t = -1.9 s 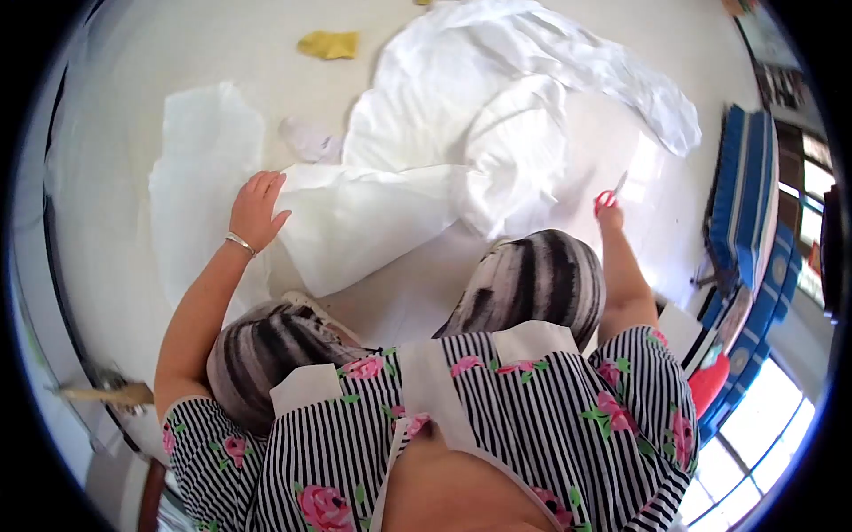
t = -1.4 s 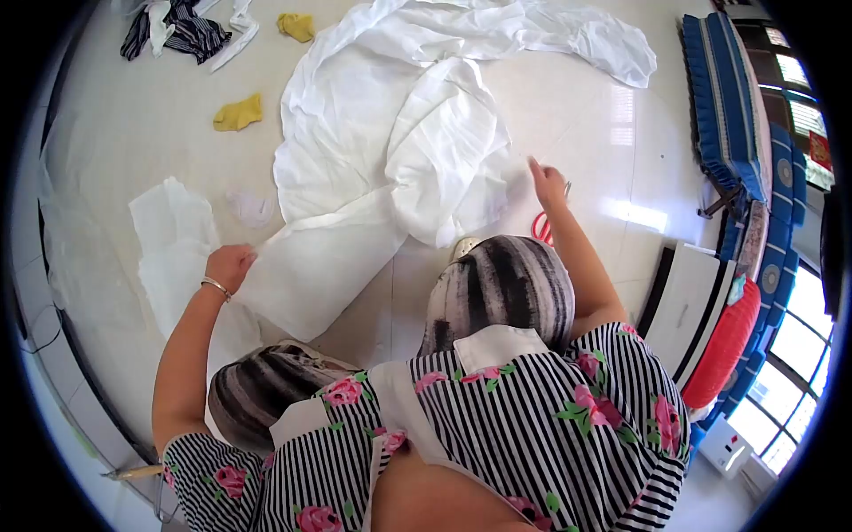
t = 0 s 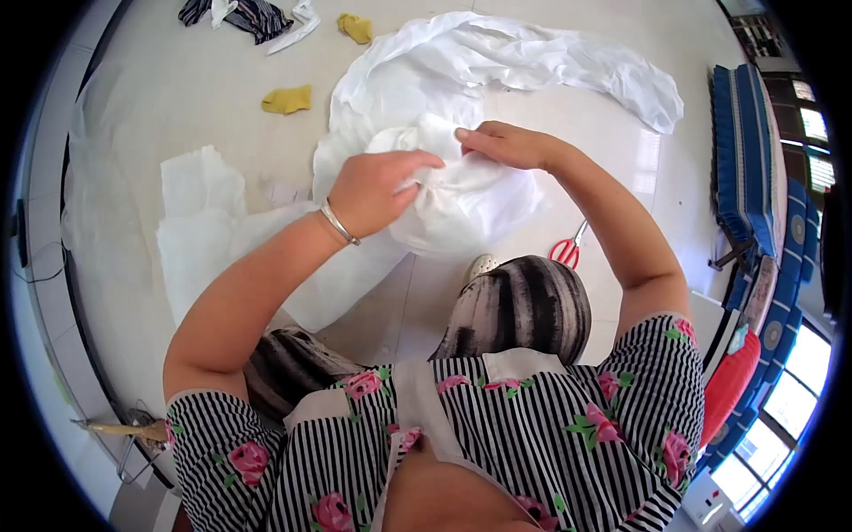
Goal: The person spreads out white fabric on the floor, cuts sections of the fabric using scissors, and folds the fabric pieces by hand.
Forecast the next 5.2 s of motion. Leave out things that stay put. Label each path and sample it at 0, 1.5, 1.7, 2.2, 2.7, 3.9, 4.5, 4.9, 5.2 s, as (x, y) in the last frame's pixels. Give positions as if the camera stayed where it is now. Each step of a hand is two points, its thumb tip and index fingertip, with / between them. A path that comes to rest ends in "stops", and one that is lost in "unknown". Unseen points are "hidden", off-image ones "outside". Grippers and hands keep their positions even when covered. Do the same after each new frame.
red-handled scissors: (570, 247) (570, 247) (570, 247) (589, 247) (582, 241) (456, 186) (464, 191) (469, 194) (473, 196)
sheer white fabric panel: (459, 193) (258, 226) (247, 230) (253, 228) (211, 224) (167, 249) (181, 308) (195, 343) (192, 327)
left hand: (414, 186)/(439, 168) (131, 285)/(129, 283) (114, 298)/(112, 294) (101, 297)/(99, 293) (80, 302)/(80, 300) (81, 313)/(83, 306) (116, 388)/(112, 372) (143, 437)/(128, 420) (130, 417)/(131, 416)
right hand: (462, 135)/(475, 157) (469, 148)/(465, 125) (489, 152)/(492, 136) (567, 262)/(578, 270) (571, 248)/(578, 251) (470, 197)/(486, 186) (220, 211)/(222, 165) (208, 232)/(205, 212) (193, 144)/(203, 134)

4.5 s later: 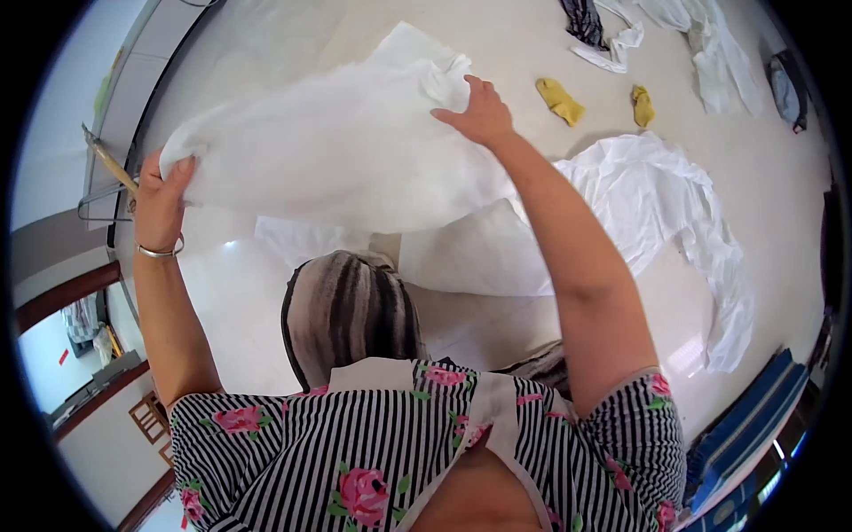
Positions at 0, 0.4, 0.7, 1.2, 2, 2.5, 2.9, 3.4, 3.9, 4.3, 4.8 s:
red-handled scissors: (608, 280) (610, 286) (611, 290) (611, 290) (611, 290) (602, 279) (690, 237) (768, 289) (699, 353) (666, 332) (652, 338)
large white fabric sheet: (632, 199) (632, 199) (632, 199) (632, 199) (632, 199) (589, 215) (598, 212) (617, 133) (630, 191) (573, 173) (594, 206)
sheer white fabric panel: (333, 153) (295, 190) (294, 177) (451, 169) stops
left hand: (186, 161)/(194, 141) (162, 231)/(157, 198) (154, 190)/(151, 188) (197, 284)/(189, 267) (432, 218)/(441, 201) (437, 193)/(443, 185) (390, 207)/(408, 210) outside (414, 86)/(422, 88) (382, 102)/(389, 98) (533, 258)/(515, 257)
right hand: (440, 114)/(472, 81) (404, 113)/(414, 95) (468, 40)/(478, 41) (428, 10)/outside (633, 183)/(634, 174) (585, 293)/(595, 290) (668, 218)/(666, 227) (767, 264)/(765, 268) (693, 334)/(691, 339) (651, 317)/(647, 323) (644, 330)/(639, 327)

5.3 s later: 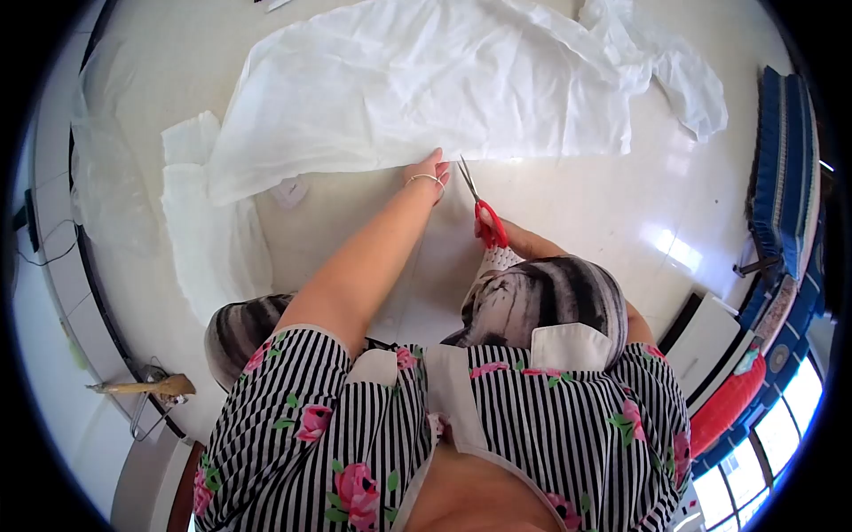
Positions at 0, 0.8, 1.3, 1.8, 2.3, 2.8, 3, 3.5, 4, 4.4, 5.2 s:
red-handled scissors: (482, 209) (485, 189) (574, 210) (576, 114) (587, 76) (632, 100) (611, 138) (483, 170) (491, 162) (496, 150) (617, 155)
large white fabric sheet: (433, 93) (441, 86) (485, 75) (422, 44) (440, 44) (466, 41) (465, 45) (409, 46) (449, 53) (467, 51) (482, 78)
left hand: (440, 149)/(437, 157) (448, 146)/(446, 150) (326, 108)/(332, 112) (214, 154)/(208, 160) (447, 99)/(442, 107) (424, 76)/(412, 85) (429, 91)/(422, 98) (422, 87)/(412, 92) (423, 92)/(417, 99) (419, 92)/(411, 100) (370, 114)/(379, 120)
right hand: (480, 210)/(478, 233) (480, 183)/(483, 213) (555, 206)/(560, 208) (553, 107)/(551, 118) (559, 66)/(566, 84) (608, 90)/(613, 100) (602, 126)/(593, 137) (479, 164)/(473, 190) (487, 155)/(471, 192) (484, 139)/(485, 172) (598, 139)/(595, 146)

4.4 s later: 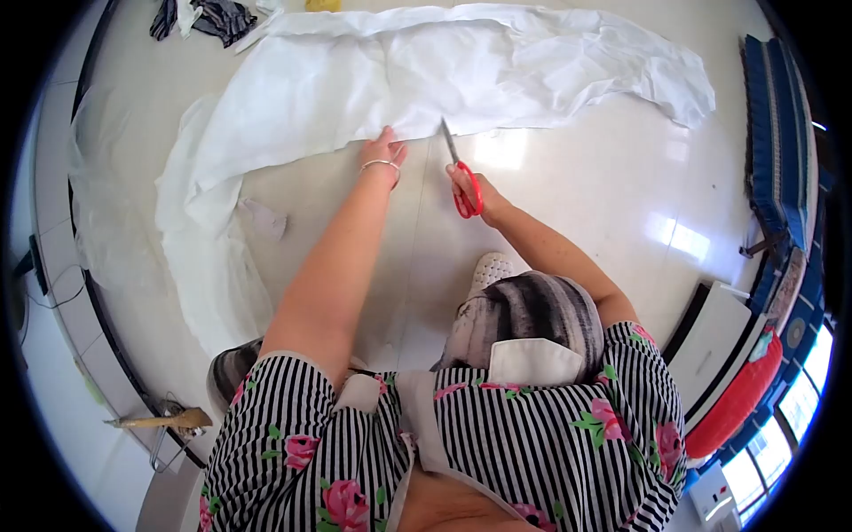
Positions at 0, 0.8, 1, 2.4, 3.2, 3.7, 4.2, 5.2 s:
red-handled scissors: (461, 174) (589, 159) (588, 158) (529, 222) (548, 232) stops
large white fabric sheet: (426, 80) (446, 104) (453, 98) (458, 107) (465, 117) (454, 122) (435, 134) (238, 154)
left hand: (387, 126)/(382, 134) (347, 152)/(357, 157) (429, 137)/(428, 145) (461, 144)/(450, 132) (475, 168)/(474, 163) (490, 152)/(490, 139) (521, 160)/(496, 169) (156, 189)/(150, 190)
right hand: (450, 165)/(457, 196) (573, 145)/(571, 153) (572, 139)/(573, 147) (522, 236)/(540, 236) (549, 232)/(565, 212) (543, 163)/(547, 156) (558, 109)/(570, 127) (725, 111)/(728, 122)

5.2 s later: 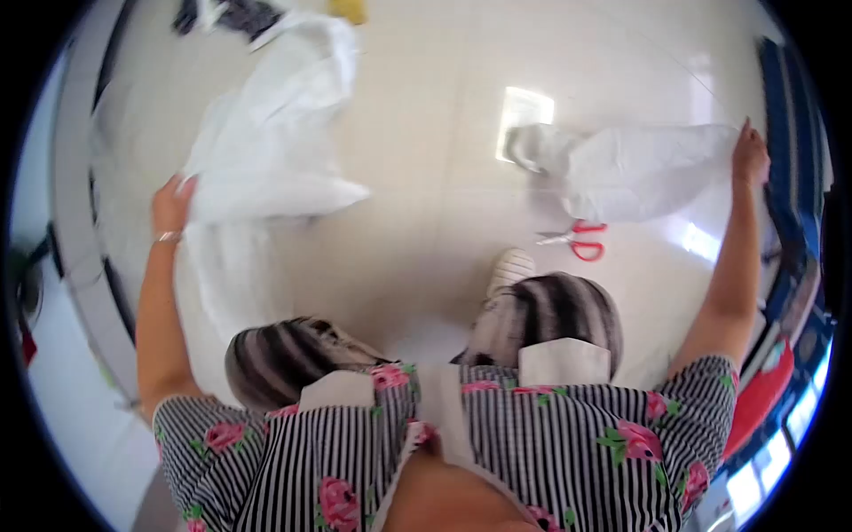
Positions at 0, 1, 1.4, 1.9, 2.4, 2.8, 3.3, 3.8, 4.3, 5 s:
large white fabric sheet: (273, 146) (351, 72) (369, 84) (354, 89) (333, 123) (230, 186) (344, 137) (341, 122) (303, 125) (344, 137)
white fabric piece: (626, 170) (631, 153) stops
white fabric piece: hidden hidden hidden hidden hidden (679, 174) (695, 212) stops
left hand: (191, 179)/(183, 180) (423, 139)/(406, 84) (426, 132)/(442, 113) (436, 107)/(434, 108) (207, 204)/(213, 197) (147, 193)/(149, 184) (298, 113)/(279, 48) (305, 187)/(310, 171) (346, 153)/(345, 141) (269, 202)/(270, 195)

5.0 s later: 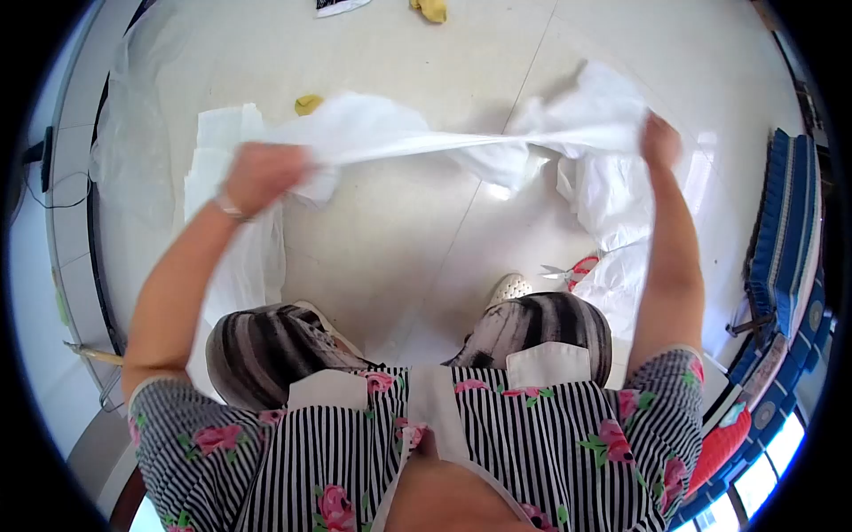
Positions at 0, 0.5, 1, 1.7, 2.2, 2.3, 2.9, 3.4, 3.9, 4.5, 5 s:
red-handled scissors: (574, 274) (574, 274) (574, 274) (574, 274) (557, 278) (528, 264) (433, 199) (443, 158) (477, 151) (489, 153) (486, 161)
large white fabric sheet: (386, 136) (231, 212) (310, 168) (294, 176) (280, 171) (274, 174) (230, 165) (241, 208) (243, 172) (412, 202) (416, 185)
white fabric piece: hidden (647, 179) (635, 155) (627, 123) stops
left hand: (307, 173)/(310, 167) (133, 137)/(125, 136) (284, 66)/(278, 49) (250, 103)/(255, 72) (210, 97)/(209, 85) (193, 104)/(195, 87) (84, 190)/(80, 169) (79, 268)/(76, 252) (75, 226)/(74, 212) (459, 136)/(470, 103) (446, 110)/(449, 123)
right hand: (649, 116)/(647, 112) (746, 182)/(748, 185) (638, 219)/(640, 218) (612, 297)/(615, 292) (561, 295)/(566, 282) (526, 281)/(526, 271) (433, 190)/(424, 222) (447, 146)/(444, 180) (491, 131)/(474, 171) (506, 154)/(486, 174) (510, 146)/(494, 191)

